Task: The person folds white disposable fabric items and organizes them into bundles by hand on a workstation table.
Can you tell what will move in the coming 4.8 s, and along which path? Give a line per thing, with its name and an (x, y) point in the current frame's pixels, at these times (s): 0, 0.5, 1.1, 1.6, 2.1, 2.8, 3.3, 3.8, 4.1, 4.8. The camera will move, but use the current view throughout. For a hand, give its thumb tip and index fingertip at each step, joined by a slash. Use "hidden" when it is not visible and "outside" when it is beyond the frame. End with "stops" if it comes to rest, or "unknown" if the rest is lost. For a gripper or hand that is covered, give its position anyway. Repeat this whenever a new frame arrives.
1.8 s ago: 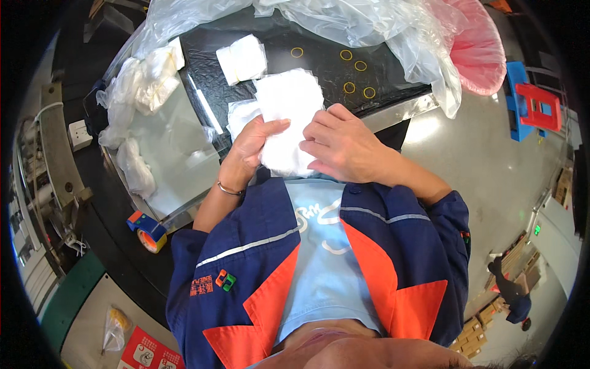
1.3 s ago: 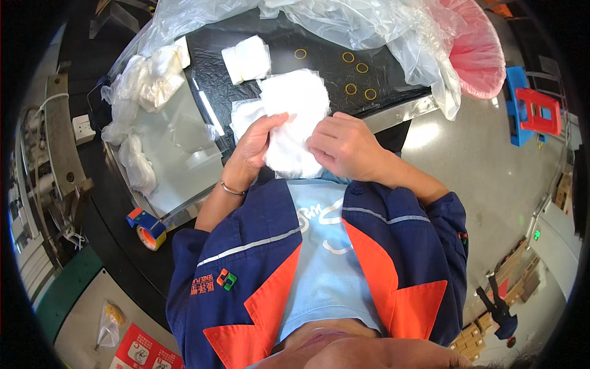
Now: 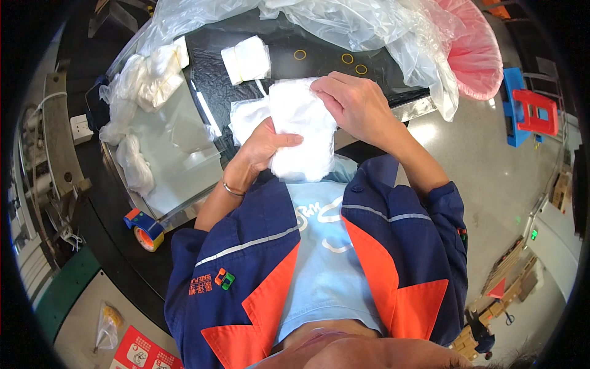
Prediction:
stack of white plastic bags: (302, 128) (301, 128) (302, 129) (303, 131) (302, 129) (298, 123) (309, 130) (305, 128) (290, 119) (293, 121)
left hand: (304, 140)/(308, 116) (294, 135)/(304, 117) (301, 131)/(305, 117) (303, 133)/(305, 120) (299, 133)/(303, 122) (302, 128)/(302, 113) (307, 141)/(307, 117) (305, 134)/(307, 118) (291, 121)/(293, 108) (293, 122)/(296, 109)
right hand: (322, 96)/(318, 89) (318, 95)/(313, 86) (318, 113)/(319, 106) (319, 113)/(323, 108) (320, 147)/(318, 140) (316, 162)/(309, 146) (313, 112)/(322, 86) (310, 96)/(313, 86) (315, 152)/(312, 144) (322, 127)/(326, 123)

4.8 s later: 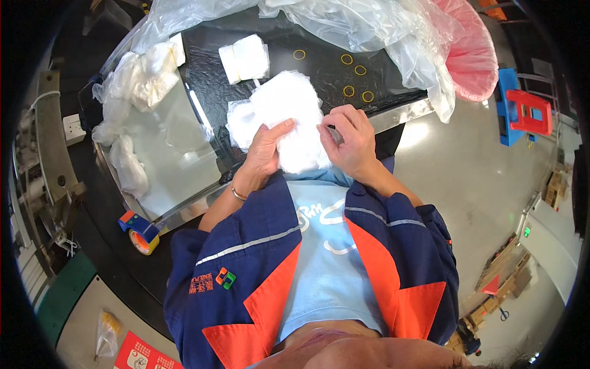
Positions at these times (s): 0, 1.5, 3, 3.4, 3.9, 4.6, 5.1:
stack of white plastic bags: (292, 121) (302, 128) (327, 118) (342, 107) (316, 110) (303, 108) (317, 140)
left hand: (292, 122)/(295, 109) (298, 140)/(303, 117) (317, 121)/(325, 105) (317, 135)/(293, 66) (256, 92)/(295, 85) (282, 120)/(280, 103) (308, 138)/(309, 115)
right hand: (322, 128)/(327, 124) (333, 118)/(342, 118) (336, 113)/(324, 101) (356, 109)/(351, 98) (340, 111)/(334, 100) (349, 97)/(339, 87) (334, 127)/(333, 125)

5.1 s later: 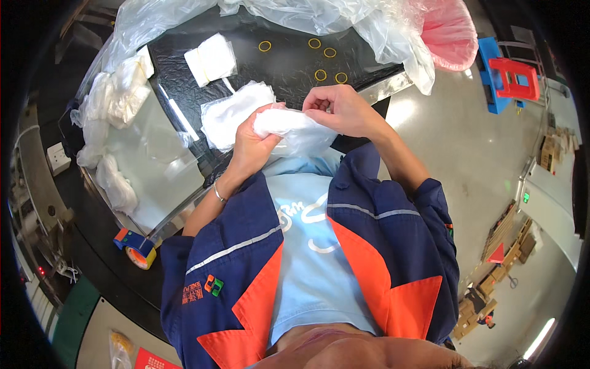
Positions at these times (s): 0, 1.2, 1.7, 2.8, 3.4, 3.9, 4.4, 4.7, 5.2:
stack of white plastic bags: (293, 130) (246, 116) (237, 115) (223, 115) (204, 125) (204, 124) (215, 136) stops
folded bundle of white plastic bags: hidden hidden hidden hidden (96, 111) (85, 117) (203, 86) (221, 84) (224, 91)
yellow rubber band: hidden hidden hidden hidden hidden hidden (210, 76) (225, 86) (231, 91)
left hand: (285, 129)/(282, 107) (240, 133)/(226, 107) (236, 134)/(185, 93) (247, 126)/(243, 115) (111, 111)/(102, 100) (98, 119)/(88, 114) (186, 92)/(189, 73) (219, 88)/(205, 62) (228, 94)/(226, 72)
right hand: (309, 115)/(307, 113) (272, 122)/(268, 112) (258, 115)/(265, 110) (265, 124)/(250, 105) (262, 119)/(254, 100) (270, 107)/(263, 96) (213, 90)/(213, 79) (238, 95)/(234, 69) (248, 100)/(240, 82)

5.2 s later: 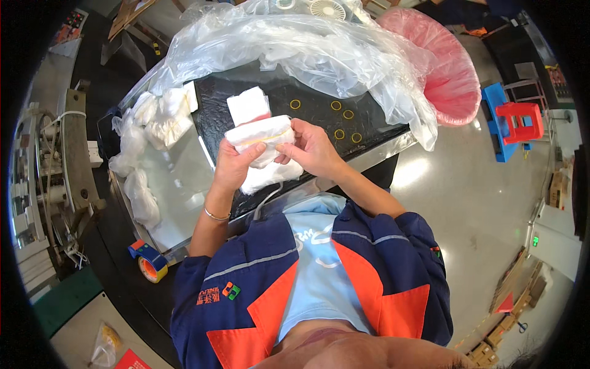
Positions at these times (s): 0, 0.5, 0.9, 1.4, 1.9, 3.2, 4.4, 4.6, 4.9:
folded bundle of white plastic bags: (261, 138) (271, 136) (291, 141) (282, 138) (287, 140) (274, 165) (281, 180) (282, 182) (286, 182)
yellow rubber band: (265, 139) (301, 134) (324, 132) (346, 130) stops
left hand: (265, 141)/(264, 123) (275, 147)/(277, 134) (277, 155)/(284, 146) (278, 147)/(278, 131) (286, 153)/(269, 114) (234, 162)/(301, 124) (261, 139)/(307, 150) (262, 140)/(308, 152) (265, 142)/(308, 155)
right hand: (279, 149)/(274, 133) (281, 153)/(278, 146) (277, 162)/(279, 155) (348, 120)/(354, 118) (297, 148)/(297, 128) (283, 152)/(274, 149) (299, 157)/(297, 150) stops

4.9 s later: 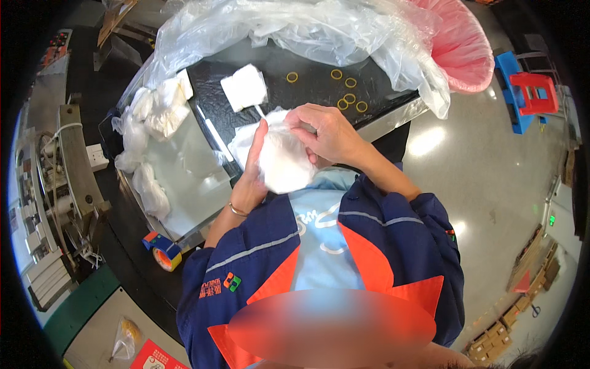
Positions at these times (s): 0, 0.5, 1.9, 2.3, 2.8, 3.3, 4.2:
folded bundle of white plastic bags: (286, 160) (296, 159) (299, 153) (297, 150) (302, 151) (310, 150) (301, 139)
left hand: (259, 119)/(307, 129) (266, 125)/(310, 130) (274, 137)/(301, 130) (266, 130)/(316, 131) (273, 142)/(303, 136) (307, 156)/(314, 143) (281, 123)/(306, 121)
right hand: (294, 133)/(296, 127) (311, 154)/(293, 115) (291, 140)/(287, 120) (296, 128)/(294, 123) (301, 130)/(300, 127) (301, 127)/(300, 122) (322, 176)/(319, 171)

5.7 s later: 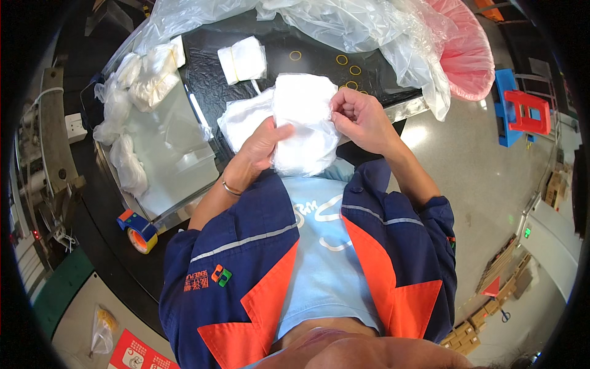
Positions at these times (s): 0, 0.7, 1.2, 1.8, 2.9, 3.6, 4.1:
folded bundle of white plastic bags: (305, 124) (304, 121) (303, 123) (306, 126) (303, 124) (305, 122) (302, 105)
left hand: (293, 122)/(307, 112) (297, 117)/(308, 113) (301, 122)/(308, 114) (300, 126)/(311, 121) (296, 126)/(305, 116) (281, 123)/(292, 116) (285, 124)/(292, 116)
right hand: (332, 117)/(333, 114) (307, 163)/(301, 134) (322, 128)/(317, 122) (325, 78)/(324, 67) (321, 107)/(319, 99) (323, 68)/(320, 59) (273, 152)/(274, 139)

